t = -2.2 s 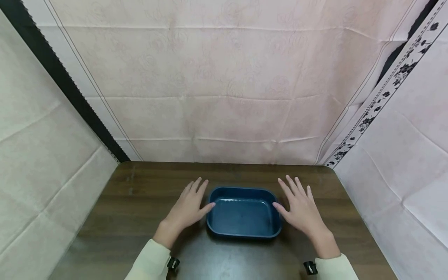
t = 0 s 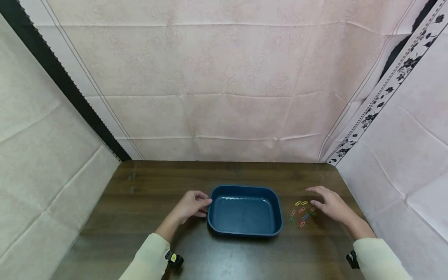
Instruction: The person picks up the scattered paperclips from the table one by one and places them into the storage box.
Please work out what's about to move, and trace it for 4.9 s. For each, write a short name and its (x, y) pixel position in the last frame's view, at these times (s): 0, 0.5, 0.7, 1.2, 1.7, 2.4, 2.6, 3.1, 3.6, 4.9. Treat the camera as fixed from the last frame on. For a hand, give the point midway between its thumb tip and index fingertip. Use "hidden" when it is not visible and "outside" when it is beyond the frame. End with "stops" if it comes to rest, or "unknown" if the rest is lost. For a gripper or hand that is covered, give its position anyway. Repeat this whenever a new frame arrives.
yellow paperclip: (304, 203) (304, 203) (304, 203) (304, 203) (303, 202) (303, 203) (303, 203) (303, 203) (302, 200) (283, 192)
right hand: (307, 195) (305, 199) (303, 200) (301, 202) (301, 202) (302, 203) (302, 203) (302, 203) (302, 200) (283, 193)

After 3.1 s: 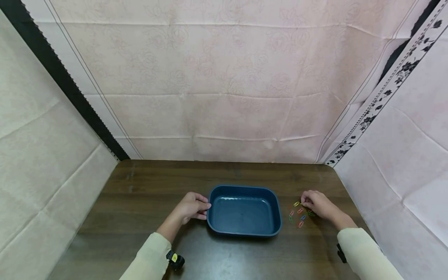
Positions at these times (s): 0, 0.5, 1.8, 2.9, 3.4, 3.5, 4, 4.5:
yellow paperclip: (302, 204) (301, 201) (282, 193) (260, 199) (249, 202) (247, 203) (238, 208) (232, 215)
right hand: (301, 204) (301, 200) (282, 194) (259, 199) (247, 202) (245, 203) (237, 209) (230, 215)

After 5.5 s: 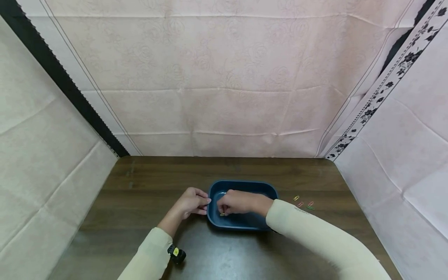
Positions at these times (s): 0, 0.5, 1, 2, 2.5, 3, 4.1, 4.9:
right hand: (220, 215) (216, 216) (216, 217) (216, 214) (220, 208) (225, 203) (247, 193) (274, 185)

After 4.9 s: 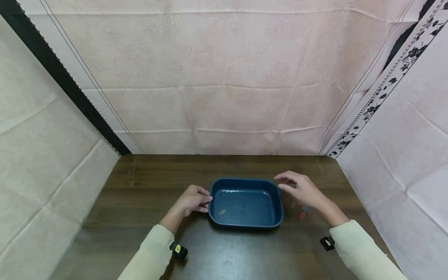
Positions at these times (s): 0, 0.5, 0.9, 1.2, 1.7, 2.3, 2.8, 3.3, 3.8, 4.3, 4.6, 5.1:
yellow paperclip: (298, 196) (298, 196) (298, 196) (298, 196) (298, 196) (297, 196) (297, 196) (297, 195) (296, 192) (290, 187) (285, 185) (274, 186)
right hand: (275, 183) (288, 186) (296, 190) (297, 192) (296, 194) (296, 195) (297, 195) (297, 195) (296, 192) (291, 188) (285, 186) (274, 187)

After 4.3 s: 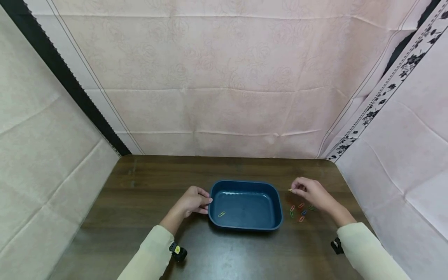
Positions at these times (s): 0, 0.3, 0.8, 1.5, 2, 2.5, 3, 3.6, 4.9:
yellow paperclip: (290, 190) (285, 188) (275, 188) (263, 189) (250, 193) (240, 195) (233, 199) (227, 202) (221, 205)
right hand: (291, 191) (285, 189) (274, 189) (261, 189) (249, 194) (239, 196) (233, 200) (225, 202) (219, 205)

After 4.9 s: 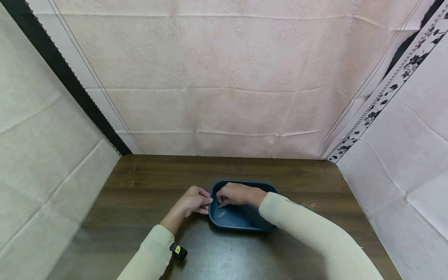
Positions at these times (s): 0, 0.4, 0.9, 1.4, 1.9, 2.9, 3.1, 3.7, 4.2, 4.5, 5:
right hand: (219, 205) (219, 206) (219, 206) (221, 206) (225, 199) (252, 186) (257, 186) (272, 189) (284, 192) (290, 194) (297, 199)

